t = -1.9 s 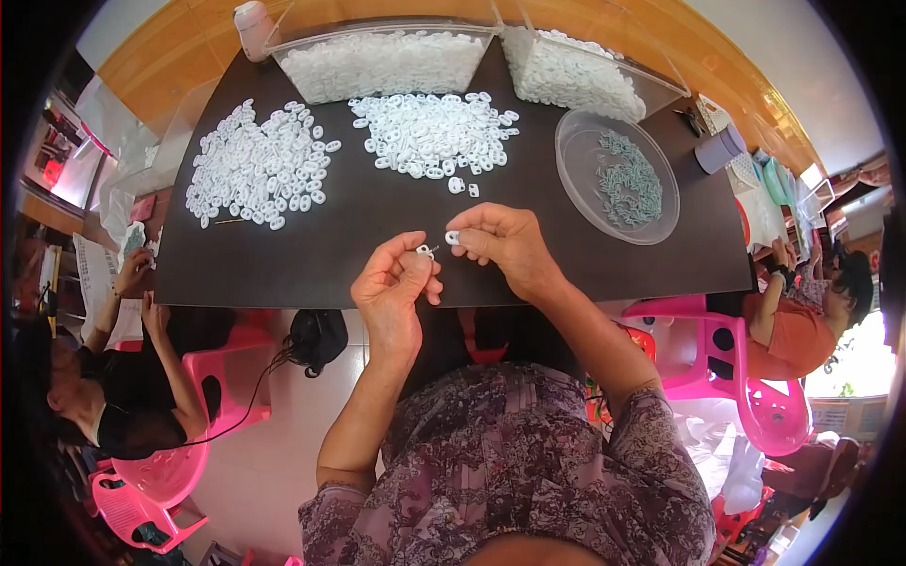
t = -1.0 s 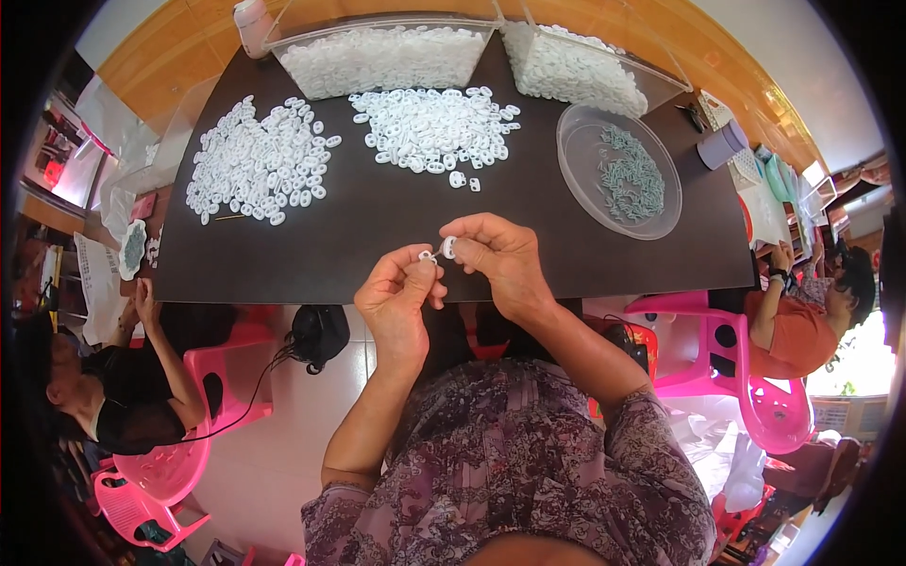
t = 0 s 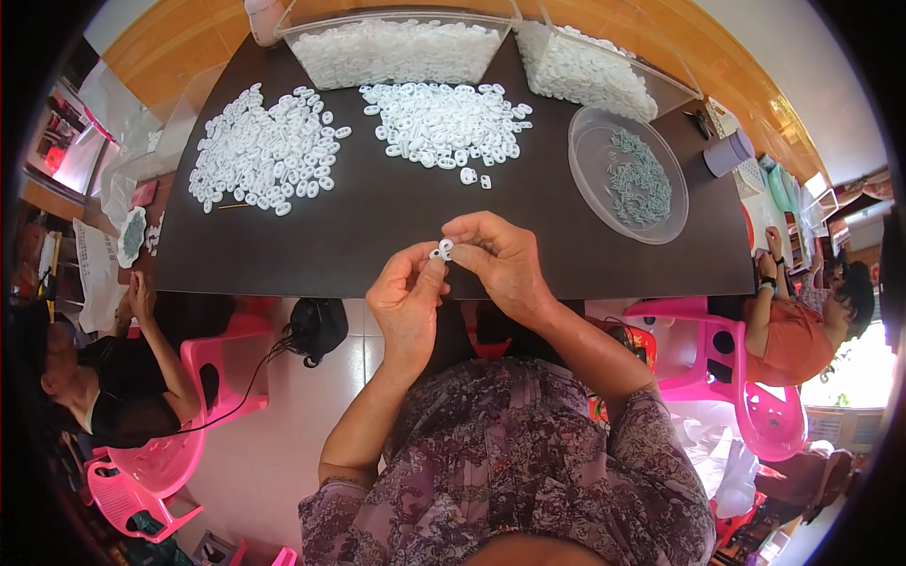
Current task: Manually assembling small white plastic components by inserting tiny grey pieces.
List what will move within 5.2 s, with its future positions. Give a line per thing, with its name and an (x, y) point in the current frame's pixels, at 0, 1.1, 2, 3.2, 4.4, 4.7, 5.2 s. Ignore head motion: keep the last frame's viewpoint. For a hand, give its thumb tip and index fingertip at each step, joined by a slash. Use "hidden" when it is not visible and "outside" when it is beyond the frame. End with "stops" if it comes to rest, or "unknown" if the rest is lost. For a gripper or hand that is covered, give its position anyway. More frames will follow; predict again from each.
small white plastic insert: (436, 255) (450, 265) (457, 275) (456, 289) hidden hidden hidden
white oval plastic shell: (446, 248) (454, 258) (458, 265) (454, 283) (641, 80) (635, 40) hidden
small white plastic insert: (486, 181) (486, 181) (486, 181) (486, 181) (488, 188) (488, 189) (504, 221)
left hand: (438, 260)/(440, 249) (454, 263)/(454, 248) (445, 267)/(446, 249) (440, 288)/(441, 272) (480, 202)/(490, 192) (477, 213)/(493, 203) (520, 248)/(529, 235)
right hand: (456, 245)/(450, 234) (464, 257)/(458, 248) (462, 278)/(463, 256) (446, 296)/(462, 267) (639, 87)/(644, 78) (638, 41)/(640, 34) (632, 90)/(632, 81)

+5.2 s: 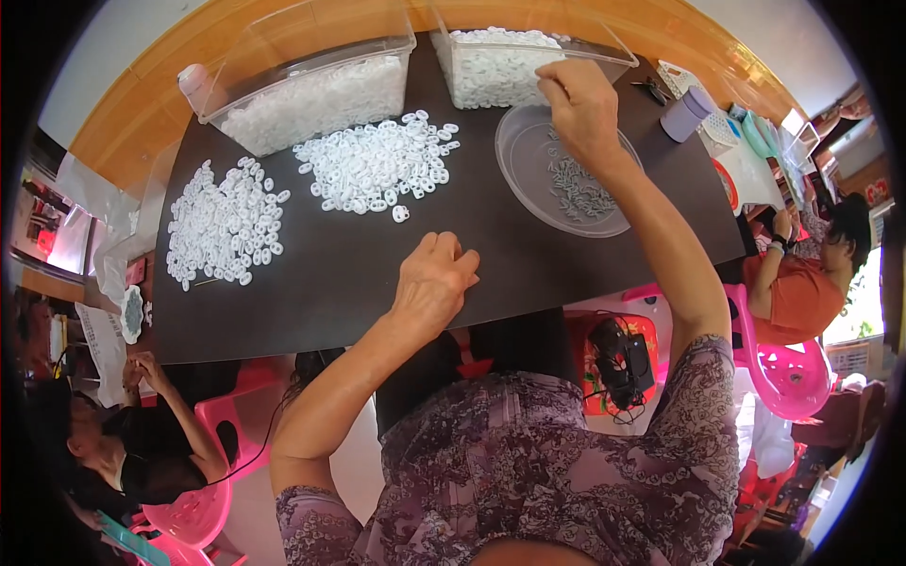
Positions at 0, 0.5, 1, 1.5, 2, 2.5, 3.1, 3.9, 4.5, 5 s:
small white plastic insert: (442, 252) (463, 287) (451, 297) (448, 291) (438, 293) (434, 295) (421, 292) (418, 303) (398, 300) (395, 300)
tiny grey spring: hidden hidden hidden hidden hidden hidden (436, 289) (431, 299) (412, 295) (404, 286)
left hand: (467, 273)/(471, 259) (461, 282)/(454, 283) (446, 280)/(454, 280) (443, 290)/(441, 281) (432, 291)/(433, 290) (430, 293)/(431, 292) (422, 290)/(426, 284) (424, 301)/(428, 301) (403, 300)/(406, 296) (403, 301)/(398, 298)
right hand: (548, 81)/(545, 72) (499, 257)/(493, 244) (461, 291)/(454, 284) (466, 277)/(465, 270) (559, 193)/(563, 194) (551, 189)/(553, 188) (452, 288)/(449, 282) (437, 301)/(437, 292) (421, 293)/(422, 290) (415, 293)/(417, 294)

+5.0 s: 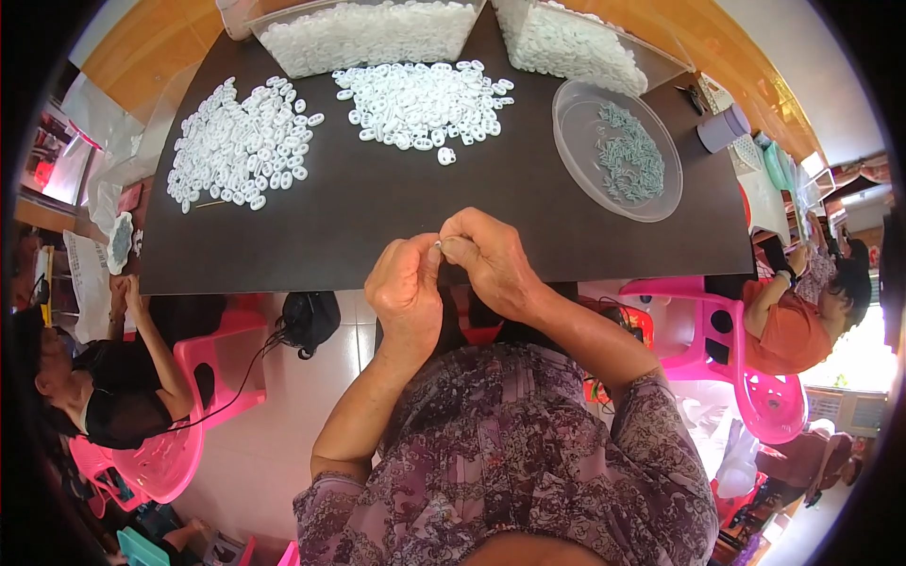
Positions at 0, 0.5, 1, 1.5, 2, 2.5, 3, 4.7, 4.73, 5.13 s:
small white plastic insert: (437, 243) (423, 223) (424, 224) (427, 221) (423, 228) (420, 233) (420, 235) (426, 240) stops
white oval plastic shell: hidden hidden (478, 135) (454, 191) (438, 210) (431, 213) (428, 217) (426, 231) stops
left hand: (437, 248)/(434, 243) (421, 221)/(425, 218) (421, 222)/(425, 217) (422, 222)/(424, 208) (422, 229)/(423, 214) (420, 234)/(420, 221) (418, 235)/(418, 223) (412, 238)/(418, 222) stops
right hand: (452, 241)/(453, 243) (491, 153)/(490, 140) (482, 140)/(488, 135) (466, 191)/(460, 184) (450, 209)/(446, 202) (442, 214)/(440, 205) (440, 218)/(437, 211) (435, 244)/(437, 224) (434, 245)/(435, 224) (425, 248)/(428, 226)

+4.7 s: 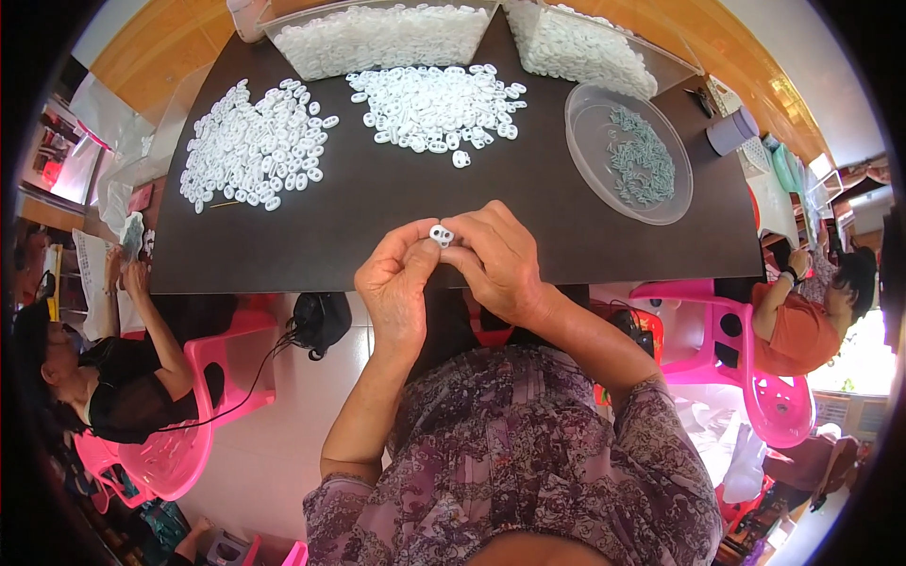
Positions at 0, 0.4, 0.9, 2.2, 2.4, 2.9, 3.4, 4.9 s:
small white plastic insert: (442, 242) (438, 246) (434, 249) (430, 258) (436, 258) (442, 257) (438, 261) (585, 65)
white oval plastic shell: (442, 233) (438, 239) (434, 240) (431, 249) (437, 250) (442, 251) (438, 255) (586, 62)
left hand: (427, 240)/(433, 223) (429, 245)/(430, 225) (418, 246)/(418, 224) (410, 256)/(416, 239) (418, 255)/(423, 239) (422, 255)/(428, 244) (420, 257)/(425, 248) (434, 198)/(437, 180)
right hand: (450, 247)/(452, 227) (441, 250)/(444, 228) (437, 257)/(442, 230) (436, 258)/(441, 234) (439, 259)/(445, 235) (444, 260)/(449, 237) (442, 262)/(444, 240) (593, 74)/(597, 57)

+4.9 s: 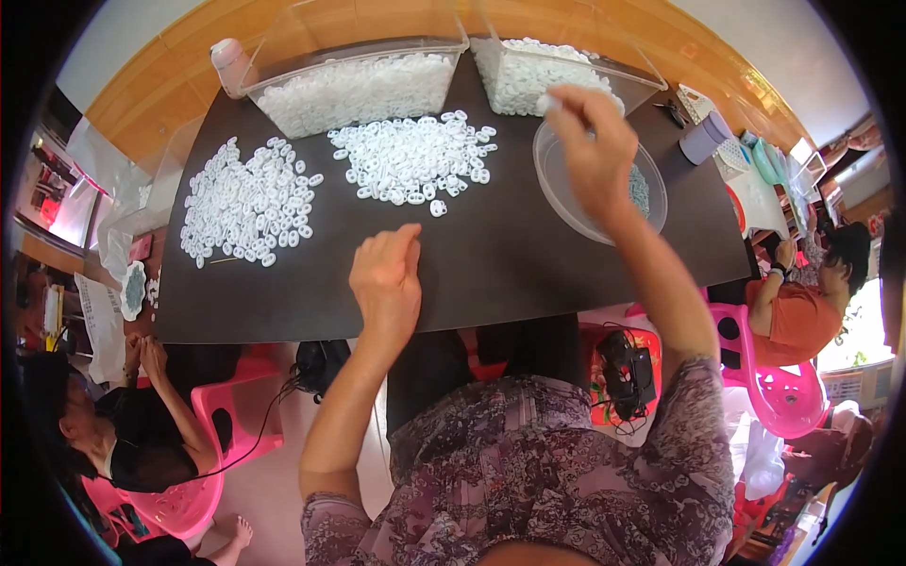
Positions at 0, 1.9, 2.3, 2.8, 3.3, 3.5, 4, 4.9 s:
small white plastic insert: (437, 208) hidden hidden (500, 293) (489, 307) (476, 309) stops
left hand: (417, 246)/(419, 229) (453, 235)/(464, 227) (479, 247)/(485, 241) (485, 297)/(474, 295) (484, 310)/(478, 308) (481, 313)/(475, 311) (472, 321)/(468, 319) (474, 315)/(468, 313)
right hand: (554, 113)/(555, 96) (571, 212)/(569, 202) (592, 211)/(593, 208) (590, 207)/(592, 207) (587, 202)/(593, 203) (579, 203)/(590, 203) (594, 205)/(591, 199) (558, 196)/(556, 194)

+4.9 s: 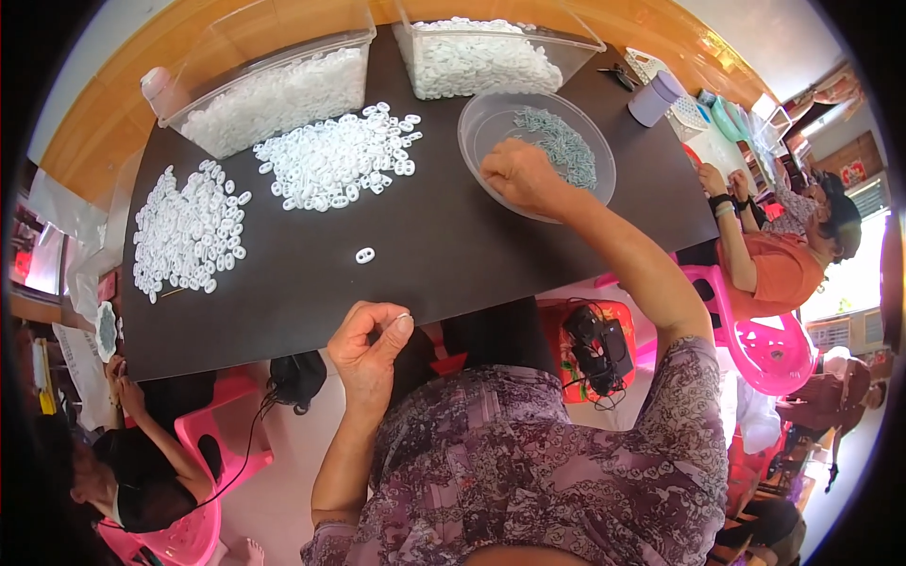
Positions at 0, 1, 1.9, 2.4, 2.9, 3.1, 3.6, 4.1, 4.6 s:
small white plastic insert: (403, 316) (387, 297) (383, 306) (372, 307) (359, 298) (361, 300) (341, 289) (346, 290) (358, 298)
white oval plastic shell: (365, 255) (365, 255) (365, 255) (365, 255) (365, 255) (365, 255) (365, 255) (369, 261) (365, 276)
tiny grey spring: hidden (404, 293) hidden hidden (367, 294) (362, 291) (348, 282) (352, 283) (361, 289)
left hand: (407, 318)/(402, 317) (385, 298)/(389, 290) (385, 308)/(385, 307) (374, 308)/(374, 303) (359, 300)/(362, 292) (363, 302)/(363, 293) (337, 291)/(339, 284) (338, 289)/(340, 281) (350, 296)/(351, 288)
right hand: (491, 178)/(489, 175) (419, 294)/(413, 275) (396, 308)/(392, 292) (384, 301)/(381, 288) (373, 288)/(372, 290) (374, 291)/(376, 291) (383, 246)/(372, 232) (375, 261)/(371, 250) (374, 272)/(369, 264)

